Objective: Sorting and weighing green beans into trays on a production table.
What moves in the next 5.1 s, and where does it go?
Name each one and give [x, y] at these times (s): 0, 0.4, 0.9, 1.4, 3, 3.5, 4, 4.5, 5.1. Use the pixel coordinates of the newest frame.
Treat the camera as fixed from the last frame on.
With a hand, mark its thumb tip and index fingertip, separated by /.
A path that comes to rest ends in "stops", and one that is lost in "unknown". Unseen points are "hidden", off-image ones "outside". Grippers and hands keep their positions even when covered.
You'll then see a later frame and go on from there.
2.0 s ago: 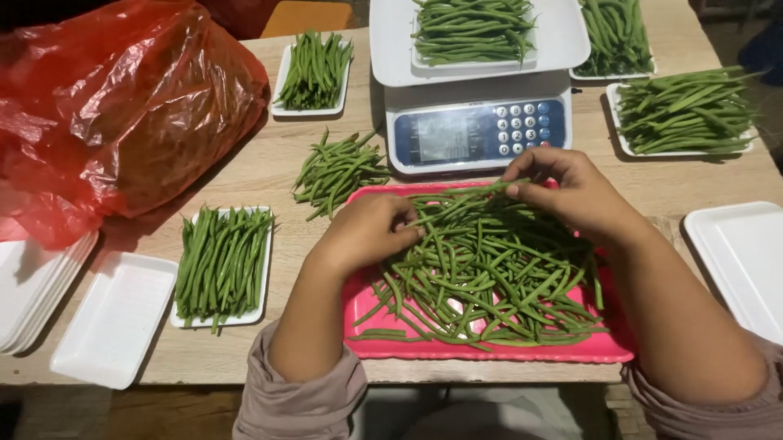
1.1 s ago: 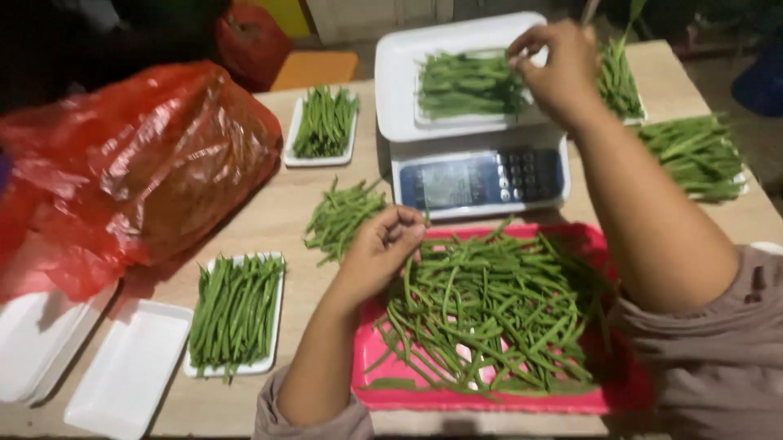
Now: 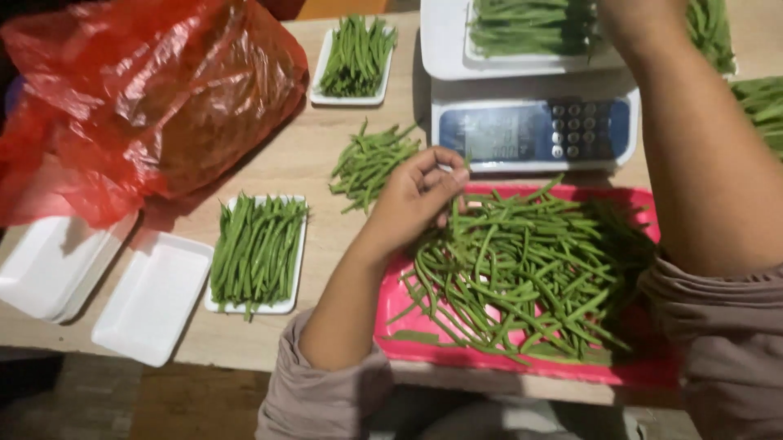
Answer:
green bean: [459, 196] [465, 191] [497, 203] [499, 198] hidden hidden hidden hidden hidden
left hand: [463, 177]/[464, 167] [470, 178]/[461, 175] [488, 188]/[479, 179] [486, 189]/[486, 174] unknown
right hand: [557, 7]/outside [556, 159]/[554, 150] [531, 231]/[517, 216] [536, 228]/[524, 221] [601, 153]/[597, 147] [601, 152]/[597, 148] [610, 149]/[601, 146] [598, 174]/[587, 174] [539, 231]/[519, 206]

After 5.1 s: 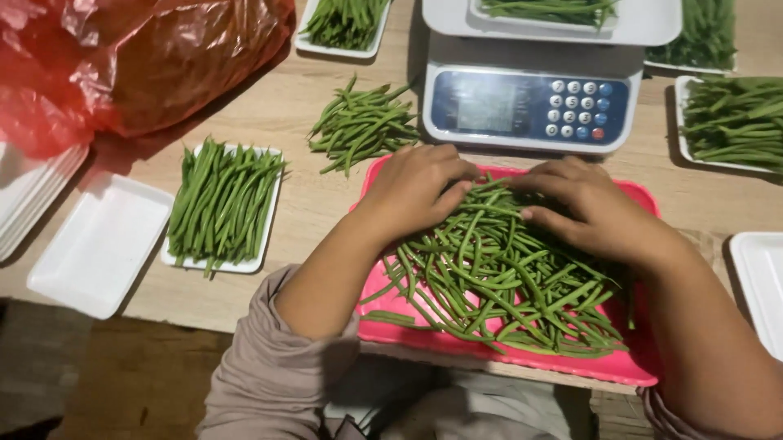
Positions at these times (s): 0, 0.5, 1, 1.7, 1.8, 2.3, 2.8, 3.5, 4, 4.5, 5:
long curved green bean: hidden hidden hidden [542, 216] [570, 196] [555, 194] [520, 181] [494, 178] [497, 172] [446, 139] [453, 158]
left hand: [467, 184]/[478, 175] [474, 178]/[458, 187] [465, 176]/[452, 178] [459, 196]/[470, 180] [475, 201]/[481, 187] [497, 213]/[485, 211] [486, 186]/[481, 173] [458, 146]/[457, 129] [491, 183]/[505, 173] [454, 142]/[462, 112] [465, 158]/[477, 154]
right hand: [526, 214]/[509, 187] [539, 248]/[532, 230] [487, 320]/[486, 281] [539, 222]/[526, 213] [553, 203]/[546, 191] [540, 202]/[549, 190] [558, 188]/[565, 169] [548, 194]/[549, 179] [540, 200]/[545, 196] [496, 242]/[498, 223] [555, 183]/[564, 180]

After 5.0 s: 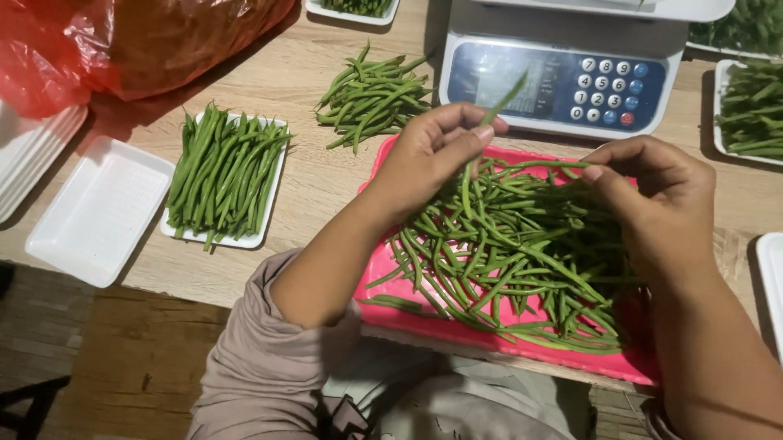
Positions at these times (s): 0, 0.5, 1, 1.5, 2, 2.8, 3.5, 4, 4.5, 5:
long curved green bean: [477, 137] [490, 148] [491, 149] [498, 154] [520, 178] [477, 134] [504, 169] [508, 185] [514, 210] [505, 221]
short green bean: [548, 165] [601, 131] [606, 128] [607, 133] [545, 192] [482, 109] [511, 150] [520, 164] [525, 196] [516, 215]
long green bean: hidden hidden hidden hidden hidden hidden [562, 209] [561, 208] [529, 206] [521, 225]
left hand: [491, 137]/[504, 133] [503, 147]/[504, 157] [503, 150]/[510, 145] [511, 155]/[508, 163] [530, 184]/[531, 178] [480, 119]/[498, 109] [512, 166]/[523, 161] [519, 177]/[522, 177] [529, 205]/[527, 207] [523, 209]/[521, 214]
right hand: [585, 169]/[594, 166] [627, 155]/[616, 173] [609, 156]/[594, 154] [597, 173]/[586, 169] [544, 222]/[519, 225] [528, 263]/[531, 252] [570, 202]/[571, 202] [568, 199]/[568, 205] [556, 228]/[533, 207] [544, 217]/[533, 206]

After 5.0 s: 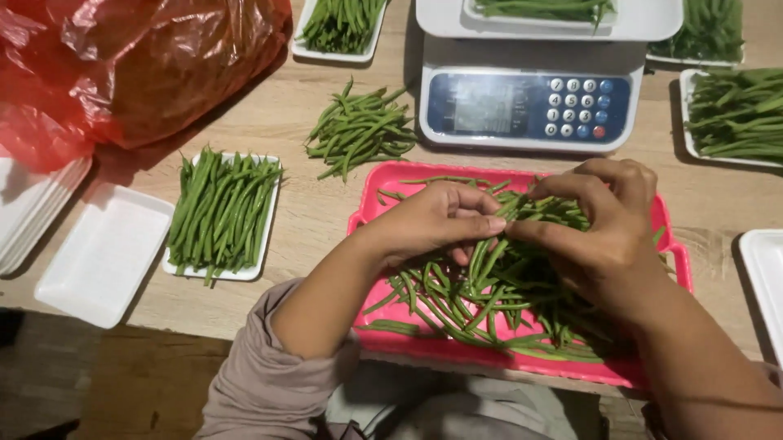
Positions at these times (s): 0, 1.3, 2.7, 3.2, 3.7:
long green bean: [503, 242] [536, 212] hidden hidden hidden
right hand: [522, 233]/[512, 223] [537, 222]/[538, 207] [618, 134]/[624, 138] stops

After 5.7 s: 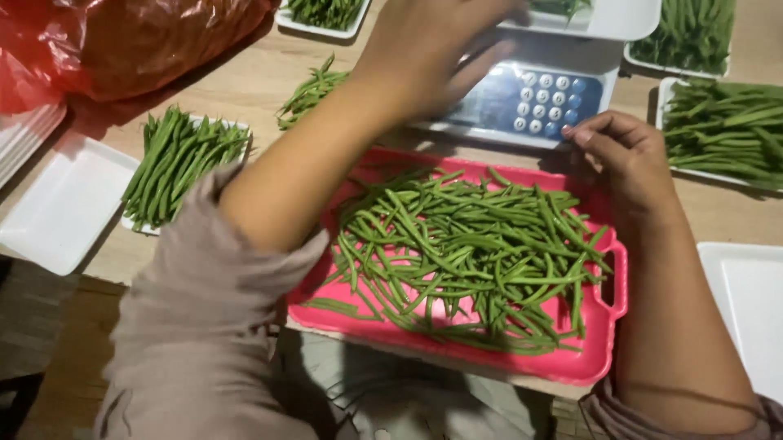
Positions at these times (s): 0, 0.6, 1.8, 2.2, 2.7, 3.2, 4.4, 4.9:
curved green bean: hidden hidden [479, 202] [457, 153] [469, 163] [471, 160] [434, 118] [429, 135]
right hand: [576, 136]/[578, 137] [486, 220]/[484, 205] [500, 208]/[512, 204] [492, 224]/[505, 213] [493, 192]/[498, 163] [502, 186]/[506, 164] [429, 247]/[436, 230] [485, 182]/[487, 182]

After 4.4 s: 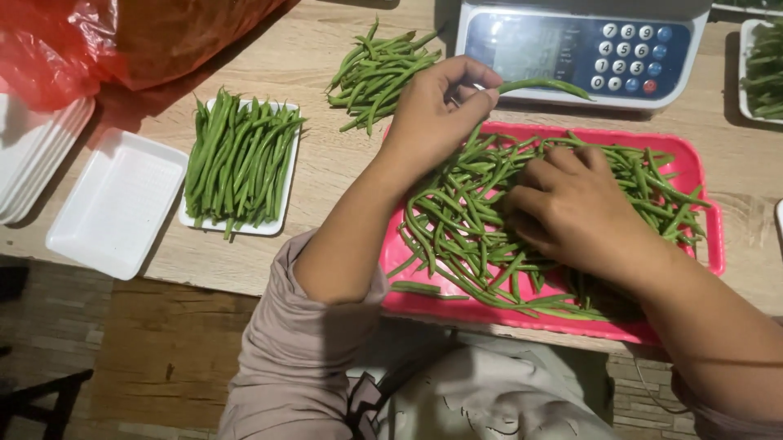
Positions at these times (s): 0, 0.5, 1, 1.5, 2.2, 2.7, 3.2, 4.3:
curved green bean: [532, 84] [523, 104] [491, 145] hidden hidden hidden hidden hidden
green bean: hidden [589, 141] [582, 155] [550, 177] [588, 153] [600, 149] [562, 140] outside
left hand: [492, 96]/[497, 90] [486, 110]/[494, 104] [466, 139]/[474, 137] [438, 182]/[449, 178] [541, 150]/[538, 141] [557, 150]/[563, 107] [549, 122]/[542, 108] [460, 43]/[481, 47]
right hand: [510, 224]/[517, 206] [592, 151]/[591, 152] [588, 161]/[588, 157] [565, 171]/[565, 171] [574, 175]/[578, 154] [598, 154]/[568, 133] [561, 167]/[553, 136] [624, 2]/outside

